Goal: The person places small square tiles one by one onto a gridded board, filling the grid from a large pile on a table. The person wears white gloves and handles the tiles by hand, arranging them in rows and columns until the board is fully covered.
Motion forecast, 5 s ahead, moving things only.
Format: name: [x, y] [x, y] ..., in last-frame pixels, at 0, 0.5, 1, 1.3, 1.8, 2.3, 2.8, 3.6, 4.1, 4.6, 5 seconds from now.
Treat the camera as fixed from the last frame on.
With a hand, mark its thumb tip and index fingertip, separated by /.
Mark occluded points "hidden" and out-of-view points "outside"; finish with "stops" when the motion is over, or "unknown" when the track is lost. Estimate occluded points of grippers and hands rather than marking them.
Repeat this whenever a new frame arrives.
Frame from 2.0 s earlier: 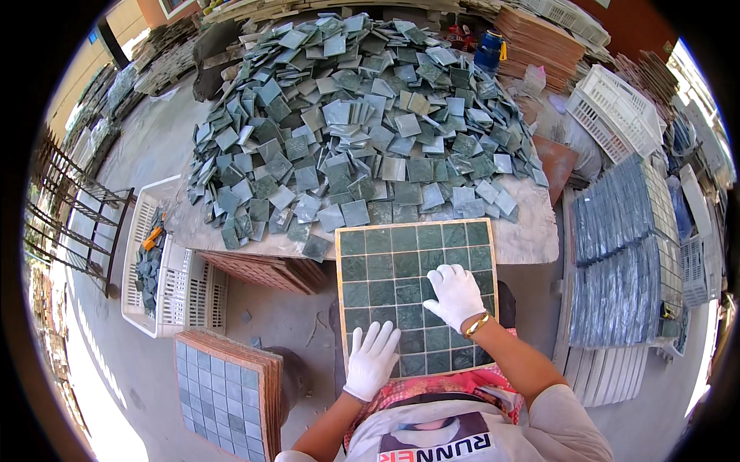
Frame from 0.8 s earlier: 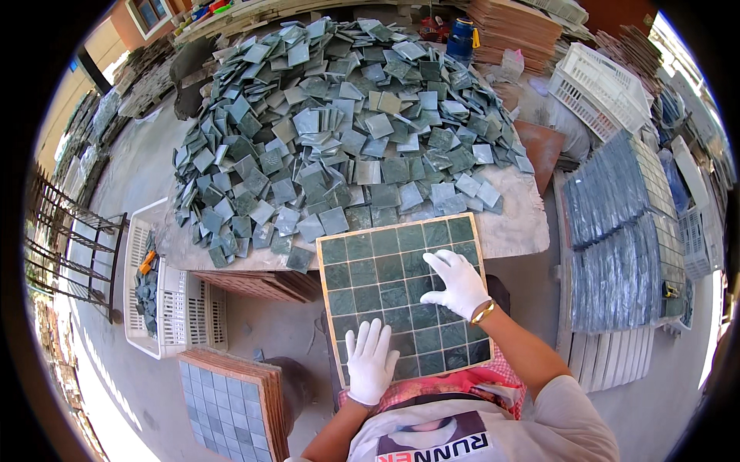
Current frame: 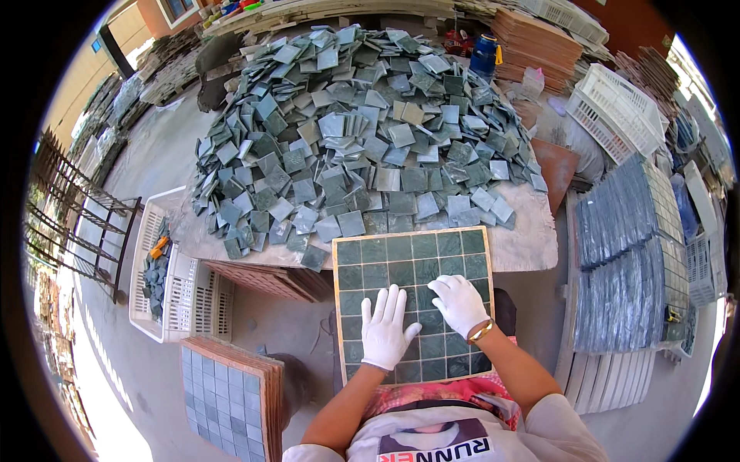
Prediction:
left hand: [418, 326]/[401, 292] [423, 324]/[407, 293] [337, 357]/[331, 340] [366, 354]/[360, 337] [390, 322]/[389, 305] [394, 275]/[393, 265] [393, 278]/[391, 264] [395, 286]/[394, 265] [393, 290]/[393, 268] [394, 296]/[394, 273] [414, 315]/[407, 284]
right hand: [434, 301]/[433, 287] [432, 311]/[436, 299] [431, 291]/[431, 281] [427, 296]/[432, 282] [441, 306]/[444, 294] [475, 316]/[474, 300] [444, 303]/[445, 290] [450, 306]/[444, 293] [438, 303]/[435, 289] [428, 296]/[431, 284] [422, 305]/[422, 296]

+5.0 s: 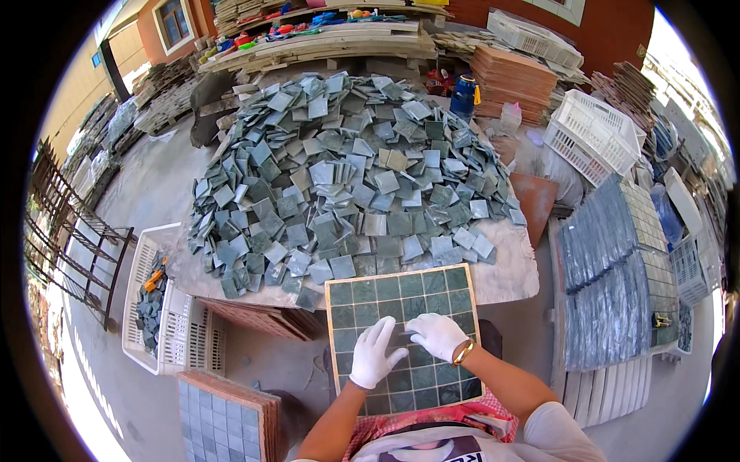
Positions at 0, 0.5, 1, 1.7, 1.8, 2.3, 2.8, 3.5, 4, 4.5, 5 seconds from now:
small green square tile: [413, 333] [413, 345] [413, 344] [414, 343] [411, 344] [419, 344] [417, 343] [414, 342] [391, 335] [390, 338] [386, 332]
small green square tile: [308, 298] [308, 298] [308, 298] [308, 298] [308, 298] [308, 298] [310, 297] [411, 326] [396, 336] [397, 337] [393, 329]
left hand: [403, 348]/[395, 320] [404, 347]/[404, 343] [408, 347]/[406, 342] [407, 348]/[405, 342] [407, 348]/[404, 342] [415, 348]/[411, 341] [418, 345]/[415, 336] [412, 345]/[407, 338] [390, 341]/[388, 327] [391, 343]/[385, 324] [381, 342]/[381, 323]
right hand: [410, 339]/[409, 331] [410, 246]/[409, 229] [407, 246]/[412, 223] [431, 240]/[431, 228] [421, 226]/[422, 214] [361, 240]/[359, 231] [317, 313]/[327, 287] [421, 324]/[421, 317] [397, 342]/[396, 331] [397, 344]/[397, 333] [395, 334]/[391, 324]

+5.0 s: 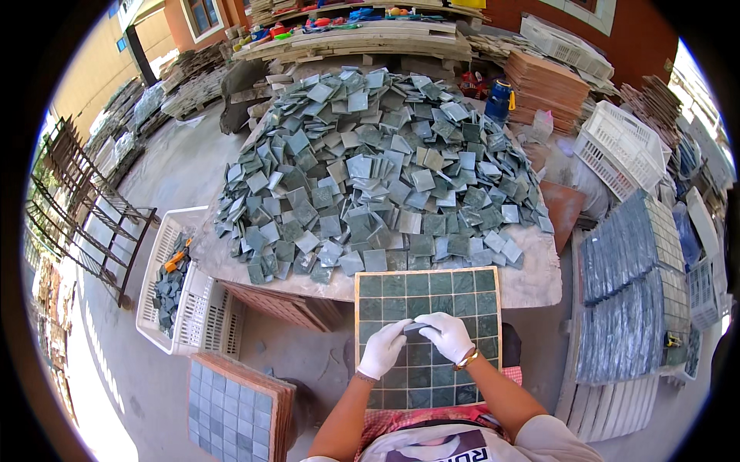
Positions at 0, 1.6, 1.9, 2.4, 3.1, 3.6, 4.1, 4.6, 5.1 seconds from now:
small green square tile: [413, 328] [386, 348] [389, 347] hidden hidden hidden hidden hidden hidden
small green square tile: [420, 326] [439, 331] [430, 330] stops
left hand: [406, 338]/[407, 320] [379, 349]/[380, 341] [382, 352]/[380, 335] [371, 291]/[352, 260] [375, 381]/[350, 356] [316, 337]/[293, 322] [318, 308]/[297, 292] [320, 308]/[304, 295] [316, 319]/[293, 298]
right hand: [421, 332]/[418, 321] [431, 333]/[438, 331] [435, 332]/[439, 331] [459, 319]/[471, 292] [418, 312]/[423, 277] [521, 360]/[532, 342] [547, 417]/[551, 414] [542, 411]/[548, 406] [546, 411]/[551, 406]

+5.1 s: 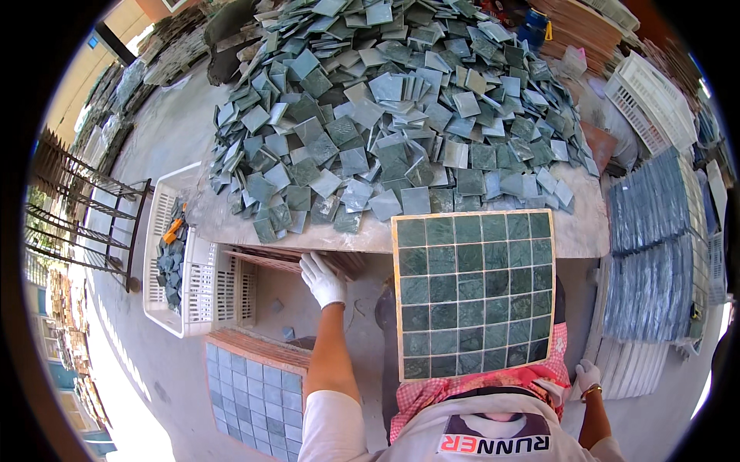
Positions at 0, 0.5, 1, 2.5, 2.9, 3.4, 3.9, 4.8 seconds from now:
orange backing board: [283, 263] [278, 286] [263, 333] [490, 312] [485, 295] [479, 291] [496, 258] [566, 319]
left hand: [339, 271]/[310, 250] [287, 295]/[283, 296] [183, 351]/[182, 343] [387, 332]/[388, 329] [394, 305]/[385, 311] [397, 297]/[398, 288] [397, 288]/[396, 267] [390, 288]/[397, 267]
right hand: [578, 367]/[582, 361] [582, 360]/[584, 357] [486, 324]/[464, 309] [549, 330]/[549, 322] [541, 308]/[547, 309] [535, 289]/[523, 282] [564, 279]/[558, 257] [555, 265]/[550, 246]

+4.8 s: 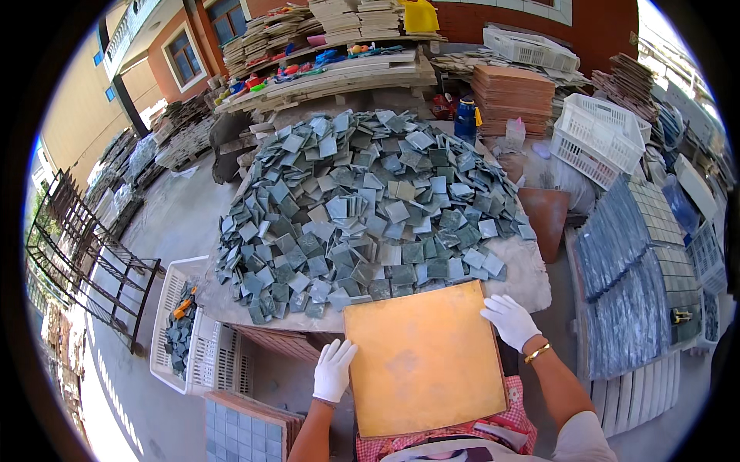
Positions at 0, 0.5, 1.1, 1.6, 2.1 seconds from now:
yellow gridded tile board: [425, 359] [424, 363] [420, 363] [421, 359] [419, 342]
orange backing board: [504, 370] [488, 318] stops
left hand: [348, 360]/[351, 343] [381, 345]/[367, 322] [370, 390]/[359, 367] [340, 404]/[331, 383] [279, 371]/[289, 334]
right hand: [490, 326]/[482, 311] [425, 318]/[430, 291] [448, 353]/[452, 327] [491, 384]/[499, 363] [546, 344]/[518, 304]

